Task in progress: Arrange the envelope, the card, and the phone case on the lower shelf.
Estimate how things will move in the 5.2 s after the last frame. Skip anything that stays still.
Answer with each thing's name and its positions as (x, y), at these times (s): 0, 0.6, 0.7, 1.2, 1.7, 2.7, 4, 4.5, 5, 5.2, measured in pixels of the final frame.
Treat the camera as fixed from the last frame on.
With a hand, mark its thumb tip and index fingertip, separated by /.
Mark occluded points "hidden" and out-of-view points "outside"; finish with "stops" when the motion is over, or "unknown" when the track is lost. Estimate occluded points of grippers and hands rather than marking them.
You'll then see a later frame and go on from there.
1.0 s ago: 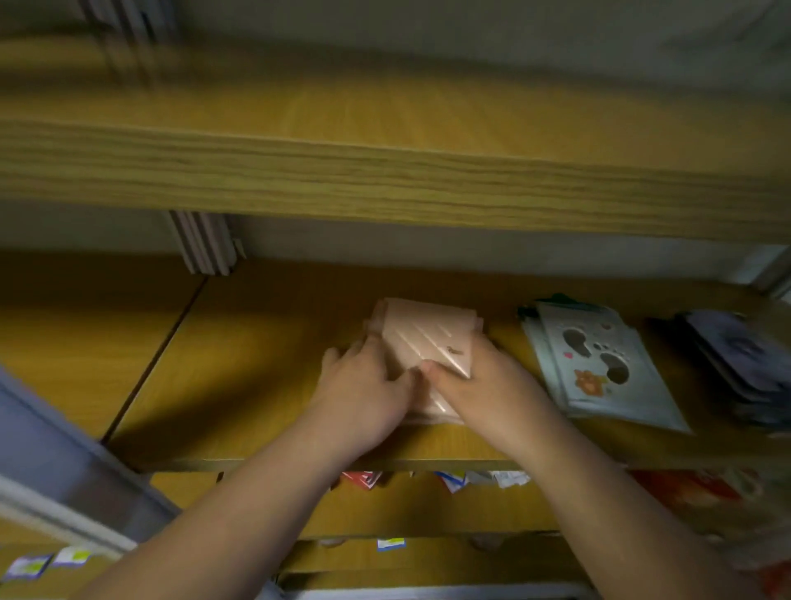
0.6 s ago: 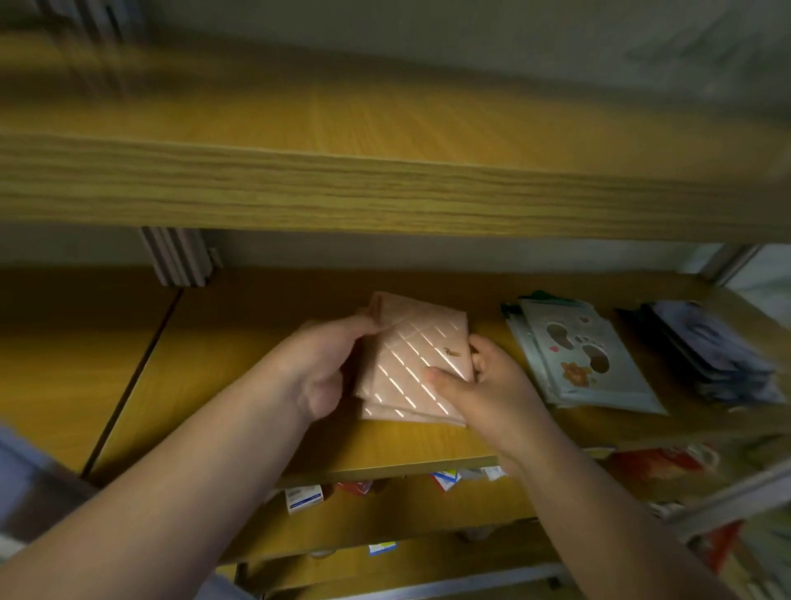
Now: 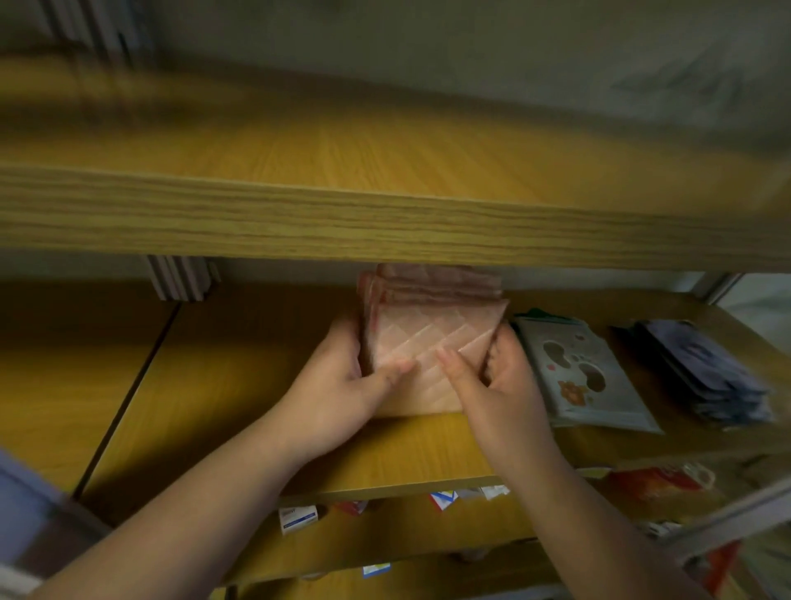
stack of pink quilted envelopes: (430, 348) (419, 347) (408, 356) (420, 367) stops
stack of pale green footprint cards: (578, 372) (578, 372) (578, 372) (578, 372) (583, 367) (599, 353) (564, 371) stops
stack of purple cartoon phone cases: (702, 369) (702, 369) (702, 369) (702, 369) (702, 369) (702, 369) (711, 369) (765, 357) (761, 352) (765, 347)
left hand: (411, 360)/(393, 318) (414, 362)/(397, 326) (412, 351)/(400, 345) (485, 338)/(430, 313) (565, 368)/(552, 359) (602, 379)/(578, 335) (721, 365)/(705, 368) (772, 355)/(740, 342) (766, 391)/(746, 340) (790, 365)/(757, 348)
right hand: (438, 352)/(456, 312) (425, 360)/(436, 330) (419, 350)/(422, 337) (564, 334)/(562, 324) (597, 370)/(575, 376) (605, 366)/(595, 357) (726, 361)/(728, 375) outside/(769, 340) (787, 376)/(778, 338) outside/(768, 344)

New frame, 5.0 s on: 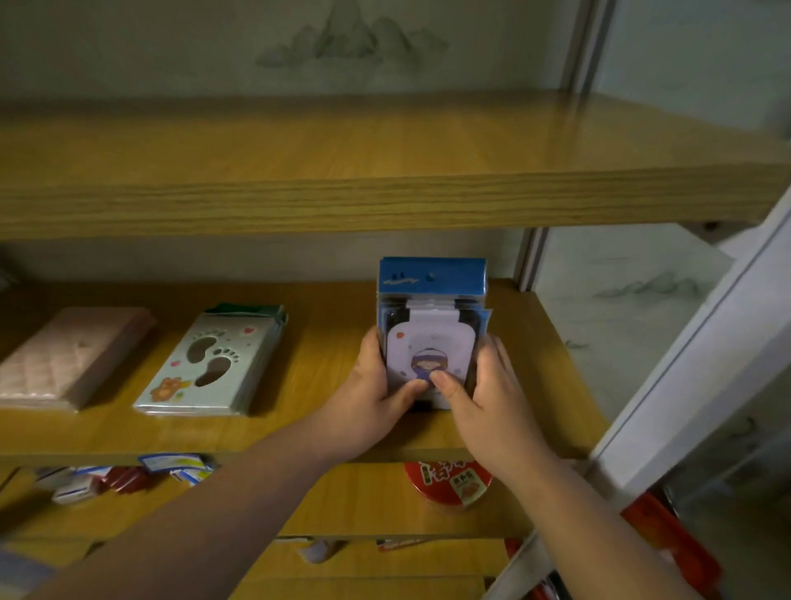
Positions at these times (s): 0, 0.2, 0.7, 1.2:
stack of purple cartoon phone cases: (431, 341) (443, 336) (443, 353) (444, 354)
left hand: (425, 386)/(407, 327) (445, 356)/(437, 337) (450, 347)/(410, 332) (449, 339)/(417, 332)
right hand: (433, 369)/(449, 324) (449, 344)/(454, 332) (442, 338)/(457, 363) (441, 334)/(446, 365)

